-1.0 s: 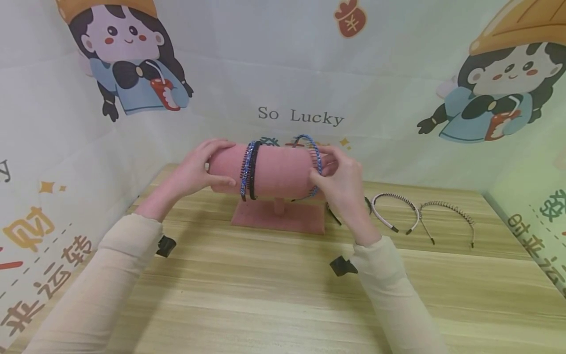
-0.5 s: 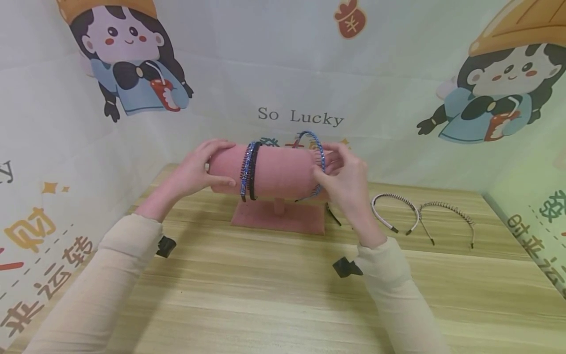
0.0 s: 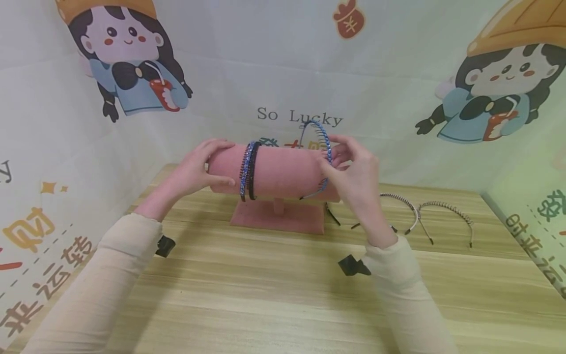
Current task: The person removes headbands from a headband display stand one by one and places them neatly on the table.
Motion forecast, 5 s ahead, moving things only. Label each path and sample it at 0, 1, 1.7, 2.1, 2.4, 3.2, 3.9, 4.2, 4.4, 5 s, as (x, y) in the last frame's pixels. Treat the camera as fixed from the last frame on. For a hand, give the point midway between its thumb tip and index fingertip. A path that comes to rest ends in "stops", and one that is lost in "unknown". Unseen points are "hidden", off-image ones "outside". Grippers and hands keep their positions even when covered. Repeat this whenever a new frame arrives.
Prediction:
light blue beaded headband: (328, 146) (338, 139) (347, 135) (349, 132) (352, 130) (354, 128) (357, 123) (359, 124) (361, 127) (362, 142)
right hand: (314, 151) (324, 144) (331, 142) (333, 141) (336, 140) (340, 141) (352, 143) (359, 146) (361, 148) (367, 156)

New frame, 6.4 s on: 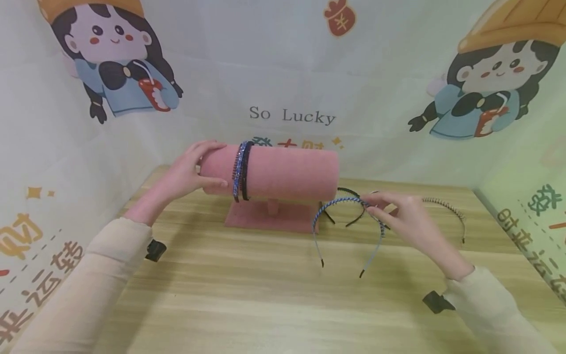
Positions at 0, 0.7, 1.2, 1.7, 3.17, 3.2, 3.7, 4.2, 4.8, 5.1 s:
light blue beaded headband: (349, 200) (352, 209) (351, 214) (351, 219) (350, 228) stops
right hand: (351, 204) (353, 213) (352, 217) (352, 222) (350, 231) stops

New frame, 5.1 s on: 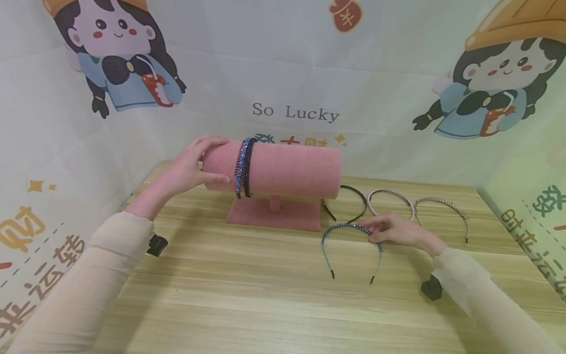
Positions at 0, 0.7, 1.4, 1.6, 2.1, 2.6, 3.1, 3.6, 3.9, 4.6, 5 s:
right hand: (351, 229) (351, 228) (351, 229) (352, 229) (352, 225) (358, 190) (352, 160) (321, 146) (301, 142) (266, 125) (247, 135)

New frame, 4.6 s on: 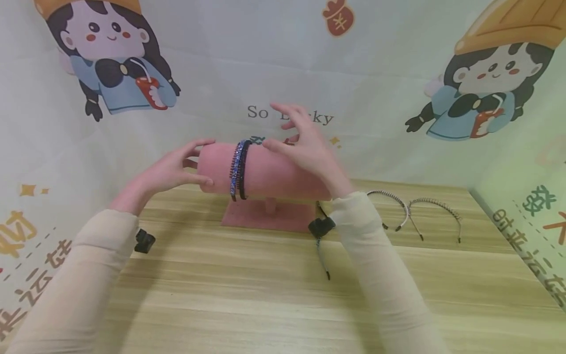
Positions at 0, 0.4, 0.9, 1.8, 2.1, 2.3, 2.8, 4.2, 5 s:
black toothed headband: (242, 168) (242, 168) (243, 164) (253, 164) (262, 163) (264, 163) (265, 162) (289, 166) (312, 163)
right hand: (261, 127) (242, 138) (236, 149) (243, 160) (249, 159) (251, 158) (254, 157) (279, 165) (299, 163)

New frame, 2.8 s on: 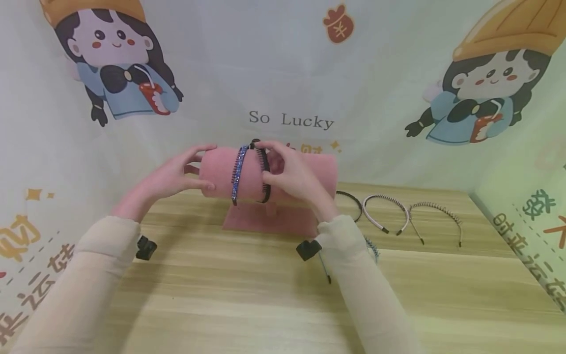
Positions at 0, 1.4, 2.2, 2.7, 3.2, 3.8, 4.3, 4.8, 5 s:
black toothed headband: (266, 166) (290, 170) (313, 167) (322, 165) (328, 162) stops
right hand: (255, 161) (280, 169) (300, 167) (308, 167) (314, 165) (317, 165) stops

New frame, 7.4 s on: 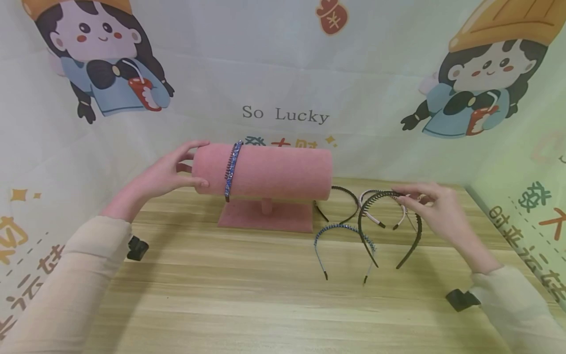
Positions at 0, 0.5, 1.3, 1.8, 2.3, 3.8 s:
black toothed headband: (390, 194) (402, 199) (402, 218) (402, 228) stops
right hand: (381, 192) (391, 198) (387, 215) (385, 224) stops

